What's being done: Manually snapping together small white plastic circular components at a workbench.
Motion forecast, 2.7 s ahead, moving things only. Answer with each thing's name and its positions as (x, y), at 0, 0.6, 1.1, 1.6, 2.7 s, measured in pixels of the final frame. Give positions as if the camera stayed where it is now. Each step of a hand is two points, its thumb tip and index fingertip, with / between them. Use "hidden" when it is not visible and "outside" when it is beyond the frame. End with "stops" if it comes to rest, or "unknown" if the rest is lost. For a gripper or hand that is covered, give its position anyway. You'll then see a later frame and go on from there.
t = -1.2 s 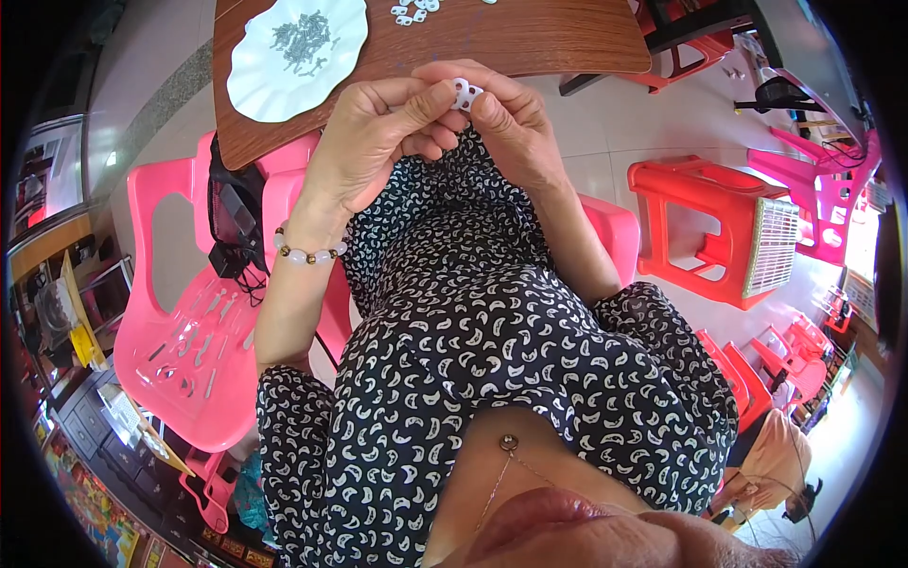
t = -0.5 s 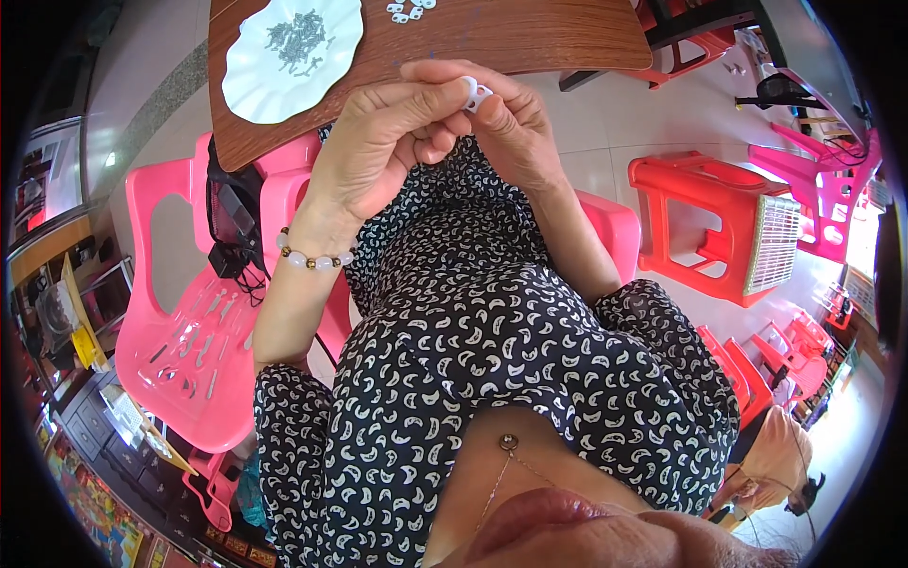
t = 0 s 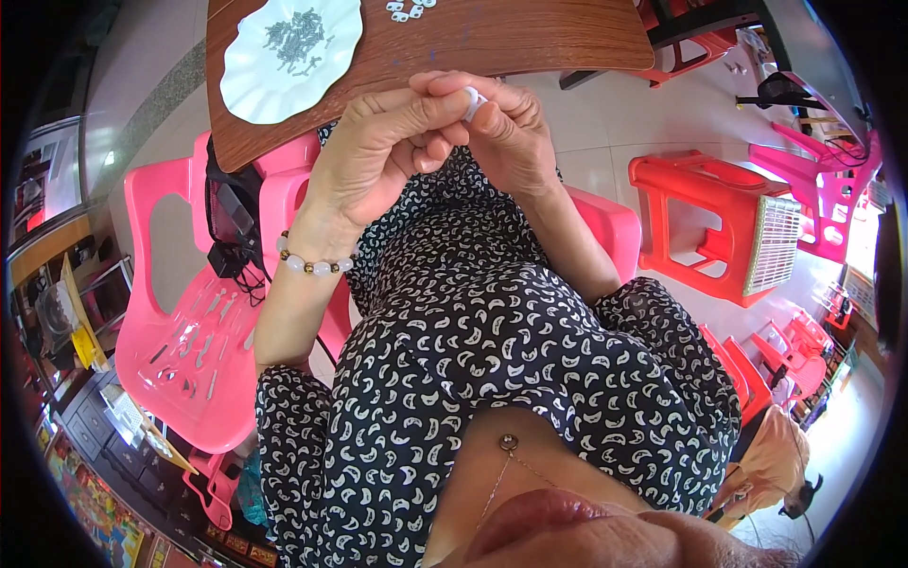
small white plastic snap component: (474, 102) (478, 100) (450, 79) (442, 76) (429, 80)
left hand: (442, 94)/(463, 103) (445, 104)/(472, 94) (425, 79)/(450, 88) (416, 71)/(437, 89) (402, 74)/(422, 90)
right hand: (489, 110)/(428, 81) (485, 112)/(438, 93) (480, 70)/(420, 58) (470, 69)/(415, 54) (445, 81)/(417, 68)

